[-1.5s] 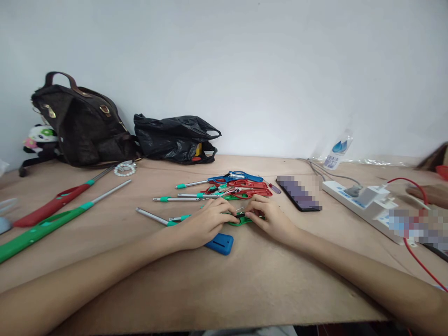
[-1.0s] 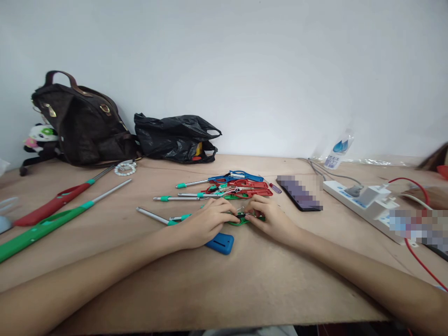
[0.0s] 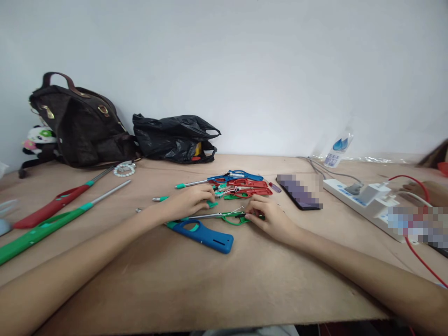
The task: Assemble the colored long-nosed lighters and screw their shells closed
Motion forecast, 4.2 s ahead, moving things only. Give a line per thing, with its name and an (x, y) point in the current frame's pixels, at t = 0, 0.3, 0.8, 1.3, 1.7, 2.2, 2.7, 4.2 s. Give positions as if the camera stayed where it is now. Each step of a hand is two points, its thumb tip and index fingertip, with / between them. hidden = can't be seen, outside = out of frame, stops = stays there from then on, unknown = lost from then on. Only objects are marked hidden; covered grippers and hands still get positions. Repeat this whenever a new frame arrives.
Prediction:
small teal trigger piece: (213, 204) (212, 201) (218, 202) (225, 207) (222, 215) (228, 217) (238, 215) (240, 218)
left hand: (211, 204)/(214, 208) (215, 203)/(218, 203) (222, 208)/(225, 204) (226, 210)/(228, 206) (219, 210)/(225, 216) (226, 213)/(227, 215) (236, 213)/(238, 215) (237, 211)/(233, 218)

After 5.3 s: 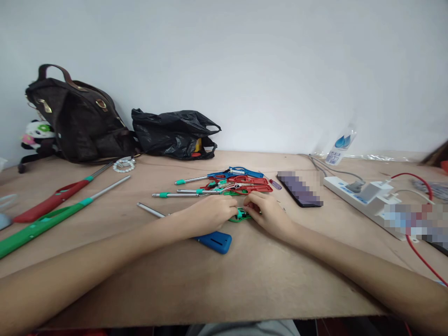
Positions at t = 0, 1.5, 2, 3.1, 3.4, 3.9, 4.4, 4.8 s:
left hand: (230, 213)/(233, 220) (223, 213)/(237, 223) (223, 213)/(238, 222) (227, 215)/(246, 218) (231, 218)/(246, 219) (235, 220)/(244, 221) stops
right hand: (247, 207)/(247, 211) (249, 213)/(248, 219) (248, 213)/(247, 219) (253, 213)/(253, 217) stops

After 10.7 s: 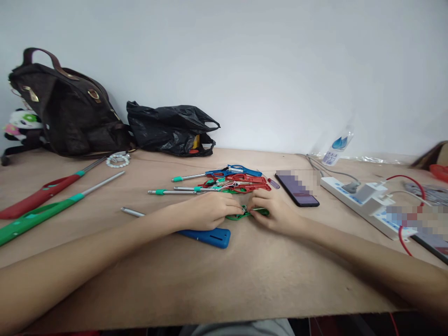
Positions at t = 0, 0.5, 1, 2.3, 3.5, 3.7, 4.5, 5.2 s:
right hand: (253, 210)/(249, 214) (253, 213)/(245, 216) (257, 215)/(246, 216) (258, 212)/(248, 213) (244, 204)/(246, 208) (243, 205)/(245, 208) (244, 205)/(249, 209) (254, 193)/(251, 189)

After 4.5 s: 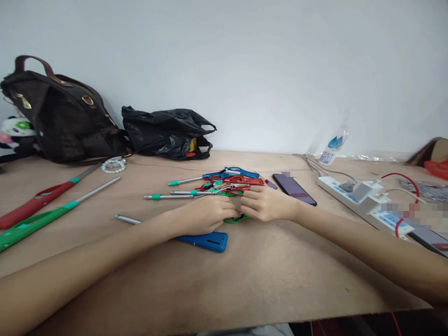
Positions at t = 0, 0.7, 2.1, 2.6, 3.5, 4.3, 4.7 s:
green lighter shell cover: hidden (234, 194) (243, 191) (243, 204) (241, 212) stops
left hand: (226, 216)/(238, 221) (227, 218)/(245, 220) (221, 190)/(227, 187) (215, 217)/(225, 210) (213, 213)/(220, 216) (210, 212)/(212, 219) (215, 211)/(214, 218)
right hand: (242, 208)/(247, 211) (252, 195)/(248, 191) (248, 199)/(246, 191) (250, 212)/(251, 204) (245, 220)/(246, 211) (243, 223)/(247, 214) (244, 221)/(246, 216)

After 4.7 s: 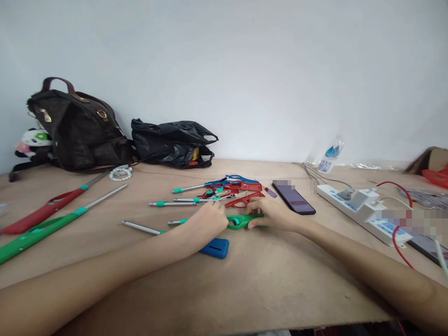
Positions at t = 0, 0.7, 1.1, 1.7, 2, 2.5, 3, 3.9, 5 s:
green long-nosed lighter body: (239, 224) (241, 225) (238, 214) (237, 213) (236, 212) (238, 215) (243, 218) (243, 218) (239, 219)
green lighter shell cover: (243, 220) (244, 222) (241, 212) (239, 210) (239, 209) (242, 211) (247, 216) (247, 215) (241, 217)
left hand: (217, 218)/(217, 225) (216, 218)/(214, 219) (215, 213)/(214, 210) (220, 216)/(223, 211) (221, 216)/(223, 212) (223, 217)/(221, 218) (236, 222)/(219, 230) (233, 222)/(218, 232) (234, 223)/(230, 219)
right hand: (246, 228)/(247, 222) (249, 228)/(248, 223) (248, 219)/(246, 214) (249, 215)/(247, 214) (249, 214)/(247, 213) (248, 216)/(246, 216) (247, 213)/(258, 224) (247, 202)/(254, 218) (240, 226)/(239, 219)

